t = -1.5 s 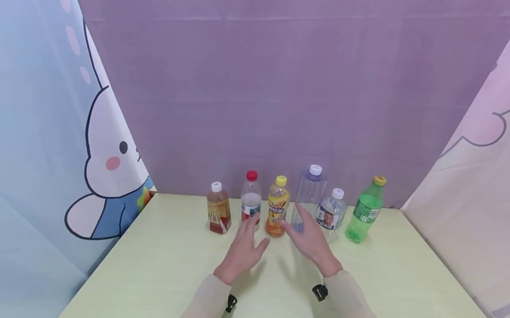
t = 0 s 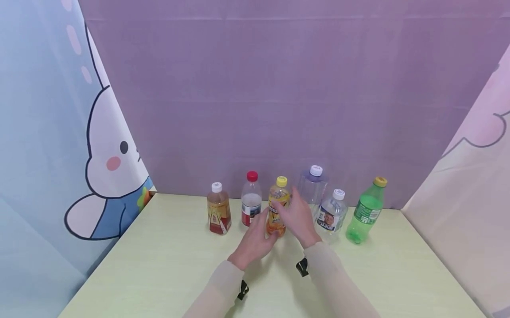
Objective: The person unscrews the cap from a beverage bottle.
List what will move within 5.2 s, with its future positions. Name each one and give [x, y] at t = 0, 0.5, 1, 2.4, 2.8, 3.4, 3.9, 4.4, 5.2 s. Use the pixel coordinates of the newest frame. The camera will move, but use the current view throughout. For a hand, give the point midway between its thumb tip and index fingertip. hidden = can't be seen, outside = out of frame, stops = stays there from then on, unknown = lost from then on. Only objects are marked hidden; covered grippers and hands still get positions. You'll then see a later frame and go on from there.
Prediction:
yellow-label iced tea bottle: [278, 209] [278, 209] [279, 210] [275, 223] [274, 226] [271, 230] [271, 234] stops
yellow bottle cap: [281, 181] [282, 181] [287, 185] [294, 201] [294, 206] [294, 211] [295, 216] [300, 223] [300, 222]
left hand: [272, 219] [273, 220] [273, 221] [272, 229] [270, 233] [266, 236] [264, 239] stops
right hand: [283, 193] [280, 193] [283, 196] [284, 214] [282, 220] [281, 226] [295, 217] [298, 224] [296, 224]

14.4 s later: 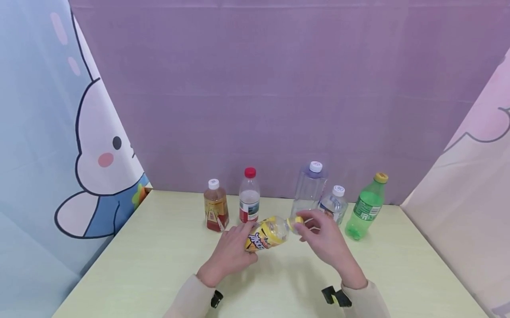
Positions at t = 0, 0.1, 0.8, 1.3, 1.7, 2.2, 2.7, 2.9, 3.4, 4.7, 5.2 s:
yellow-label iced tea bottle: [265, 234] [265, 233] [262, 225] [260, 222] [259, 222] [262, 220] [269, 215] [270, 213] [273, 211] [278, 210] [276, 209]
yellow bottle cap: [299, 221] [300, 220] [300, 229] [301, 251] [301, 274] [302, 289] stops
left hand: [256, 240] [255, 239] [257, 233] [259, 229] [260, 227] [262, 224] [268, 219] [268, 216] [273, 213] stops
right hand: [294, 222] [295, 221] [297, 229] [296, 254] [296, 278] [297, 293] [297, 296] [298, 295] [298, 268] [315, 177] [314, 170]

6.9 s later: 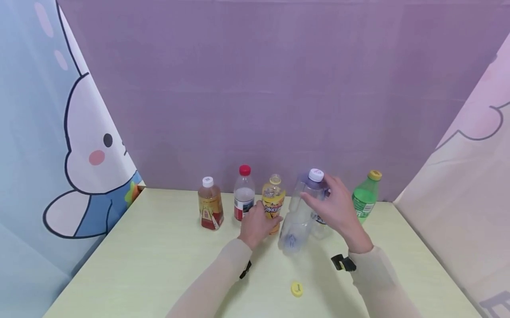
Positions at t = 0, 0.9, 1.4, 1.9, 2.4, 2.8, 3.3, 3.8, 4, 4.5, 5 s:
tall clear plastic bottle: [302, 214] [290, 220] [281, 225] [279, 224] [277, 224] [275, 224] [278, 227] [278, 229] stops
white cap of the tall clear bottle: [316, 175] [317, 180] [315, 191] [312, 193] [309, 195] [309, 199] [314, 208] [314, 213] stops
left hand: [272, 214] [265, 211] [270, 229] [269, 233] [264, 233] [261, 233] [261, 236] [261, 238] stops
right hand: [306, 186] [307, 192] [304, 202] [300, 206] [298, 209] [309, 204] [316, 208] [311, 213] stops

